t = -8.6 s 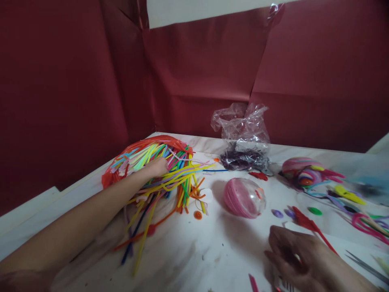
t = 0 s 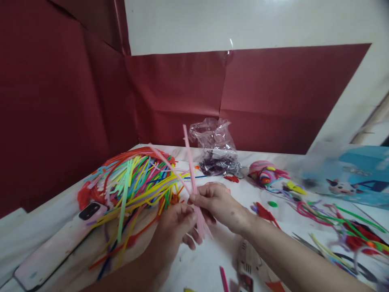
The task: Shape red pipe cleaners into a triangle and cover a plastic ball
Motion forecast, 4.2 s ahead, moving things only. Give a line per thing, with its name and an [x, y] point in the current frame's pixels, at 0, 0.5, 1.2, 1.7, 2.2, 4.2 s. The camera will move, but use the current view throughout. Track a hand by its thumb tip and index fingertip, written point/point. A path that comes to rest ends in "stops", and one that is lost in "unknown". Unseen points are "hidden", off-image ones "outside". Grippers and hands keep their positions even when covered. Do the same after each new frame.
clear plastic ball partly covered in pink pipe cleaners: [217, 200] [217, 200] [214, 193] [212, 188] [228, 203] [225, 201]
light pink pipe cleaner: [192, 174] [184, 201] [263, 176] [257, 191] [250, 209] [278, 174]
light pink pipe cleaner: [176, 173] [168, 182] [150, 192] stops
left hand: [200, 210]/[197, 218] [179, 204]/[179, 210] unknown
right hand: [189, 196]/[198, 210] [181, 206]/[191, 214] [277, 190]/[270, 178] unknown

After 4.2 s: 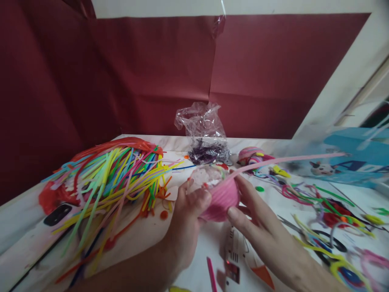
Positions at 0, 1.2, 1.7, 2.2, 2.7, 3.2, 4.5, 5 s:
clear plastic ball partly covered in pink pipe cleaners: [213, 192] [228, 203] [222, 204] [230, 196] [222, 192] [214, 190] [219, 194] [222, 202]
light pink pipe cleaner: [270, 162] [190, 167] [188, 190] [216, 156] [191, 177] [173, 206] hidden [317, 173]
left hand: [209, 189]/[202, 176] [221, 198]/[219, 182] [234, 216]/[210, 174] [217, 195]/[201, 170] [228, 217]/[215, 165] [221, 214]/[191, 163] [221, 218]/[198, 169] [217, 204]/[204, 176]
right hand: [228, 203]/[232, 172] [234, 222]/[233, 172] [244, 232]/[230, 178] [252, 188]/[233, 165] [258, 195]/[256, 179] [266, 188]/[261, 177] unknown

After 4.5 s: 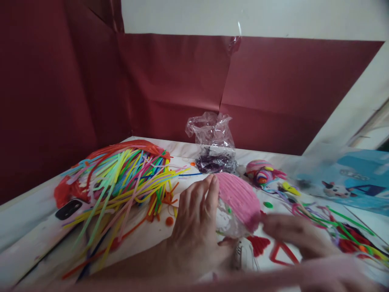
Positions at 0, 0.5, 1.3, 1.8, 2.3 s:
clear plastic ball partly covered in pink pipe cleaners: [235, 204] [235, 213] [227, 217] [228, 221] [219, 212]
light pink pipe cleaner: hidden [337, 193] [213, 225] [175, 144] [189, 205]
left hand: [234, 230]/[215, 177] [231, 215]/[217, 185] [230, 214]/[223, 193] [239, 232]/[221, 198] [227, 226]/[210, 196]

